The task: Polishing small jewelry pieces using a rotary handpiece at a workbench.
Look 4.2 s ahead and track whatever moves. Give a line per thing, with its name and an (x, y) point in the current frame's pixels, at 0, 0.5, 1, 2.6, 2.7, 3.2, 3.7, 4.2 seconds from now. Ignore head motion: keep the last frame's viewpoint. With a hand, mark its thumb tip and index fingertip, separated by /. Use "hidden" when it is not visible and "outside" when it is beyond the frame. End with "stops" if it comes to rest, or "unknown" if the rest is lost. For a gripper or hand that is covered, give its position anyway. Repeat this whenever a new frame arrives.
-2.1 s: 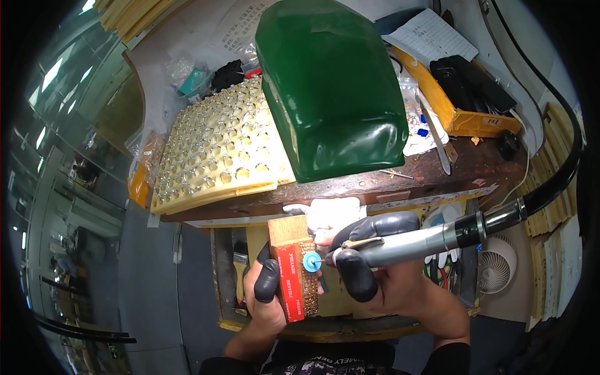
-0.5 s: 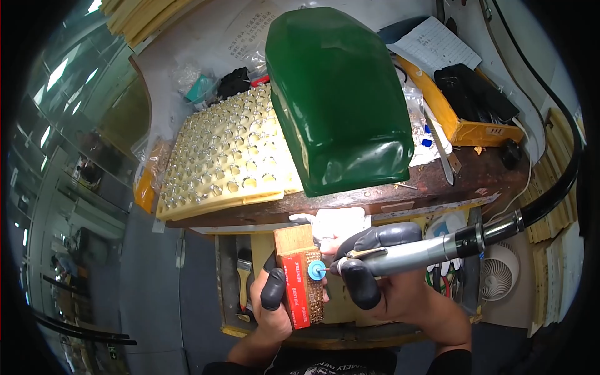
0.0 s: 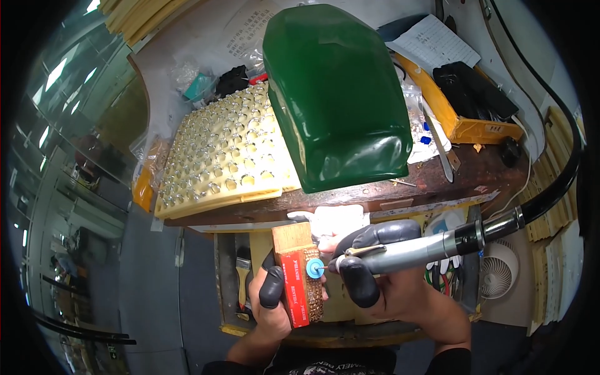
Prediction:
left hand: (267, 275)/(296, 243) (266, 273)/(296, 243) (266, 273)/(297, 244) (264, 273)/(295, 244) (263, 274)/(295, 242) (262, 269)/(294, 245) (255, 262)/(298, 243) (265, 269)/(296, 245)
right hand: (337, 267)/(341, 252) (337, 268)/(343, 255) (339, 269)/(347, 251) (338, 269)/(344, 250) (337, 267)/(345, 249) (340, 270)/(341, 258) (341, 262)/(340, 263) (342, 256)/(337, 260)

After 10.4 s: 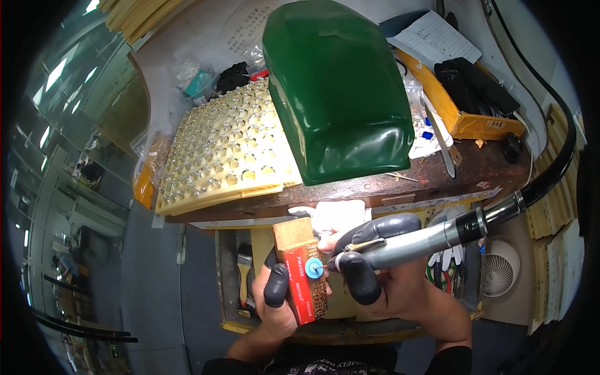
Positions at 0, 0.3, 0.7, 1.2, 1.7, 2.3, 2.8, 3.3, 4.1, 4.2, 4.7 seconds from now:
right hand: (340, 260)/(343, 247) (339, 260)/(334, 245) (340, 260)/(330, 245) (338, 260)/(330, 246) (339, 263)/(332, 249) (338, 261)/(335, 249) (337, 262)/(329, 248) (339, 259)/(327, 242) (340, 258)/(340, 251) stops

